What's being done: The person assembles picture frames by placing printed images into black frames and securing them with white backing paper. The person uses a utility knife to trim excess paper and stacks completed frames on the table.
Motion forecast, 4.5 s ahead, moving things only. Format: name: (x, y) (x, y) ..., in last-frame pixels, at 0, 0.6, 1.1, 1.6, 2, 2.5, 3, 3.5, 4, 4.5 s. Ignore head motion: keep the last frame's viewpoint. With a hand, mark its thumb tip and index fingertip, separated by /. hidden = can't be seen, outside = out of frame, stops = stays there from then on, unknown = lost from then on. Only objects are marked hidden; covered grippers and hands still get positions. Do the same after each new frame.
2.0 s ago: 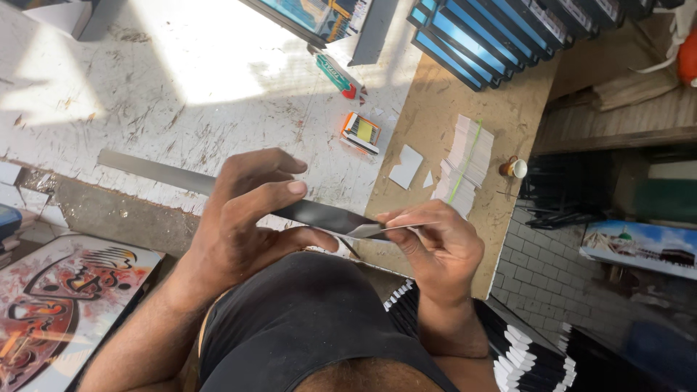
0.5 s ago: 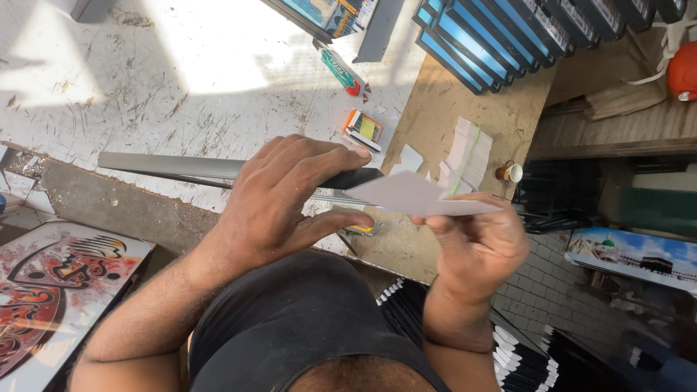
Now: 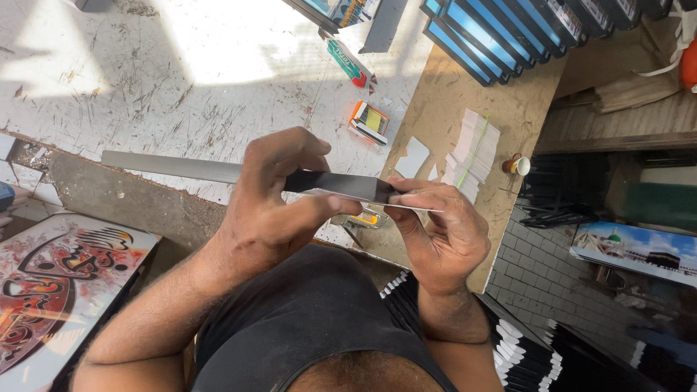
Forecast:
black-framed green-domed mosque picture: (234, 176) (227, 183) (232, 157) (200, 141) (197, 142) (198, 143) (201, 144) (207, 142) (197, 130) (218, 197)
metal stapler with yellow label: (363, 219) (363, 219) (363, 219) (350, 212) (335, 207) (328, 192) (330, 191) (347, 195) (387, 209) (387, 209)
white paper corner piece: (376, 203) (354, 223) (330, 152) (309, 176) (309, 177) (310, 181) (313, 181) (308, 180) (305, 177) (361, 162)
left hand: (352, 213)/(344, 189) (344, 243)/(343, 195) (320, 181)/(318, 145) (310, 191)/(303, 188) (310, 195)/(304, 186) (311, 198)/(304, 190) (313, 197)/(305, 188) (270, 205)/(257, 183) (131, 206)/(134, 199) (182, 231)/(177, 206)
right hand: (389, 209)/(410, 194) (362, 200)/(357, 208) (389, 161)/(395, 167) (334, 234)/(351, 211) (331, 220)/(346, 213) (319, 207)/(335, 209) (318, 203)/(333, 204) (328, 208)/(346, 211) (382, 178)/(399, 178) (418, 165)/(416, 165)

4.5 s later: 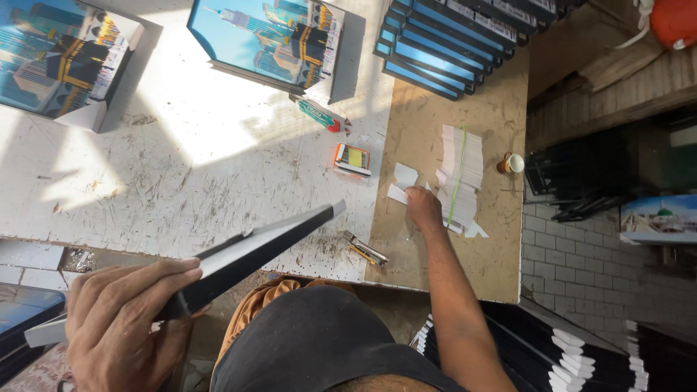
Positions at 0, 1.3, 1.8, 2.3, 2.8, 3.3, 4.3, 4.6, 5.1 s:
black-framed green-domed mosque picture: (223, 265) (212, 243) (207, 249) (228, 213) (215, 200) stops
metal stapler with yellow label: (366, 249) (366, 249) (353, 246) (347, 245) (344, 244) (330, 249) stops
white paper corner piece: (339, 207) hidden hidden (336, 180) (237, 122) stops
white paper corner piece: (400, 193) (279, 228) (303, 272) (222, 197) (300, 235) (305, 238) stops
left hand: (198, 301)/(190, 280) (278, 252)/(258, 236) (303, 292)/(285, 249) (226, 216)/(211, 192) (305, 246)/(299, 240) (309, 251)/(300, 241) stops
right hand: (411, 192)/(409, 192) (304, 244)/(311, 221) (296, 247)/(304, 269) (335, 218)/(345, 214) (339, 253)/(355, 249) (325, 256)/(343, 252) (319, 255)/(334, 252) stops

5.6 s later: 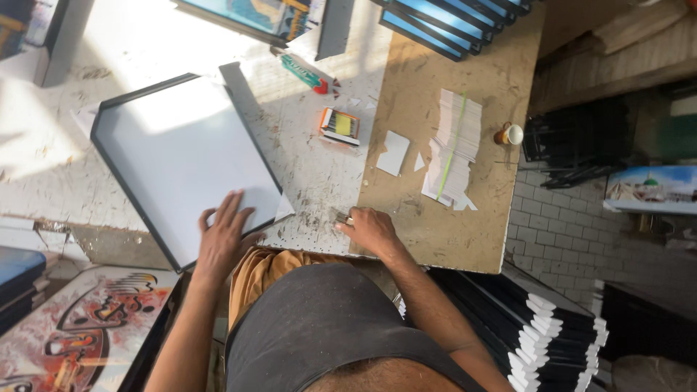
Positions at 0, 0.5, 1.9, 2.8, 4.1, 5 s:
black-framed green-domed mosque picture: (187, 169) (184, 158) (213, 279) (227, 296) (203, 196) (202, 199)
metal stapler with yellow label: (346, 220) (374, 228) (374, 228) hidden (355, 221) (323, 218)
white paper corner piece: (211, 75) (214, 63) hidden hidden (87, 183) (87, 185)
white paper corner piece: (284, 208) (290, 192) hidden hidden (255, 116) (257, 118)
white paper corner piece: hidden hidden (326, 241) (327, 296) (303, 204) (307, 213)
left hand: (262, 238)/(251, 213) (177, 263)/(175, 255) (323, 274)/(283, 234) (330, 316)/(308, 292) (308, 217)/(302, 211) (311, 222)/(300, 217)
right hand: (338, 227)/(356, 223) (366, 190)/(387, 190) (357, 242)/(370, 221) (342, 288)/(339, 274) (350, 234)/(368, 230) (319, 227)/(335, 223)

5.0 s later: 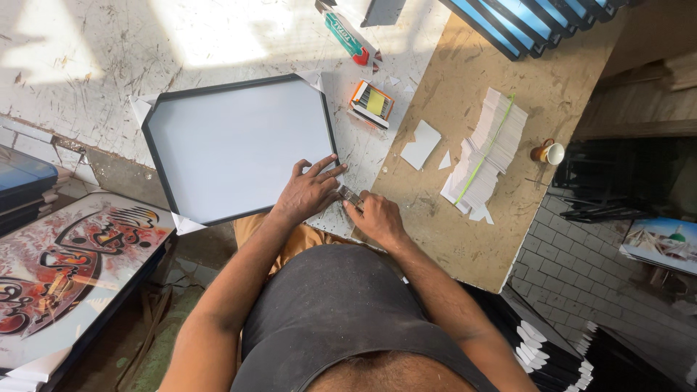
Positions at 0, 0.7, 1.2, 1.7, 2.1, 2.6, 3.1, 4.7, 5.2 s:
black-framed green-domed mosque picture: (242, 149) (243, 146) (225, 145) (260, 112) (272, 19) outside outside stops
metal stapler with yellow label: (351, 197) (359, 199) (385, 199) (413, 214) stops
white paper corner piece: (142, 109) (146, 102) (124, 108) (144, 80) (158, 60) outside outside outside outside
white paper corner piece: (313, 81) (312, 78) (308, 87) (319, 119) (327, 141) (352, 25) (367, 19) outside outside
white paper corner piece: (338, 187) (333, 181) (328, 159) (341, 93) (402, 54) outside outside outside outside
left hand: (340, 197)/(330, 190) (325, 200)/(322, 181) (280, 183)/(270, 175) (186, 30)/(180, 9) (147, 7)/(149, 12) outside outside (165, 93)/(157, 59) (201, 6)/outside
right hand: (347, 204)/(362, 204) (355, 208)/(374, 208) (368, 201)/(391, 181) (344, 165)/(348, 157) (347, 94)/(348, 91) outside (354, 18)/(376, 18) unknown

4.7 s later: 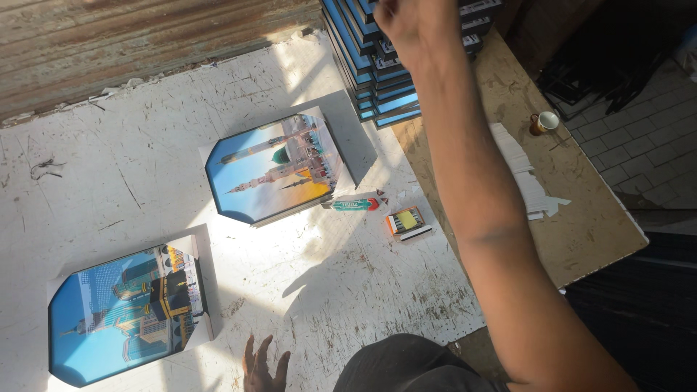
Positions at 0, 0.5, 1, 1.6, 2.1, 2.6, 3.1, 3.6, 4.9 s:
black-framed Kaaba and clock tower picture: hidden (409, 152) (452, 294) (488, 291) (456, 303) (444, 325) (445, 325) (473, 323) (349, 304)
metal stapler with yellow label: (511, 270) (511, 270) (511, 270) (511, 270) (511, 270) (511, 270) hidden hidden (487, 256)
white paper corner piece: hidden hidden (520, 187) (471, 199) (478, 192) (508, 278) (516, 283) (588, 274) (439, 281)
left hand: (288, 352)/(268, 335) (297, 300)/(274, 281) (395, 300)/(384, 274) (444, 338)/(446, 302) (470, 292)/(457, 271) (496, 290)/(463, 270) (488, 290)/(479, 289) (515, 302)/(509, 293) (443, 289)/(436, 287)

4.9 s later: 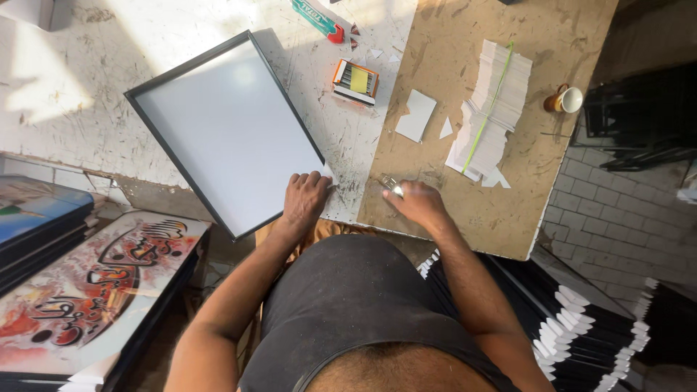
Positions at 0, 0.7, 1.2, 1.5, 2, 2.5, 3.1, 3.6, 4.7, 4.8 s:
black-framed Kaaba and clock tower picture: (227, 134) (218, 141) (222, 146) (226, 138) (231, 148) (287, 212) (285, 197) (303, 188) (230, 200) (229, 201)
metal stapler with yellow label: (393, 187) (349, 188) (350, 196) (388, 200) (411, 211) stops
white paper corner piece: (327, 174) (321, 185) (323, 183) (330, 179) (371, 164) (416, 225) (434, 181) (461, 184) hidden hidden
white paper corner piece: hidden hidden hidden (417, 114) (415, 119) (441, 104) (615, 132) hidden hidden hidden
white paper corner piece: hidden hidden hidden hidden hidden hidden (445, 115) (445, 119) (315, 255) (300, 260)
left hand: (333, 187)/(328, 181) (332, 193)/(321, 188) (326, 200)/(317, 184) (260, 229)/(251, 223) (227, 252)/(223, 238) (272, 230)/(265, 208) (244, 221)/(232, 185) (264, 210)/(256, 176) (360, 232)/(316, 154) (360, 242)/(314, 157)
right hand: (383, 193)/(402, 194) (342, 198)/(361, 194) (344, 201)/(364, 197) (375, 210)/(399, 206) (411, 136)/(421, 126) (456, 112)/(458, 112) (596, 151)/(593, 147) (419, 140)/(432, 121) (416, 199)/(432, 180) (413, 201)/(431, 178)

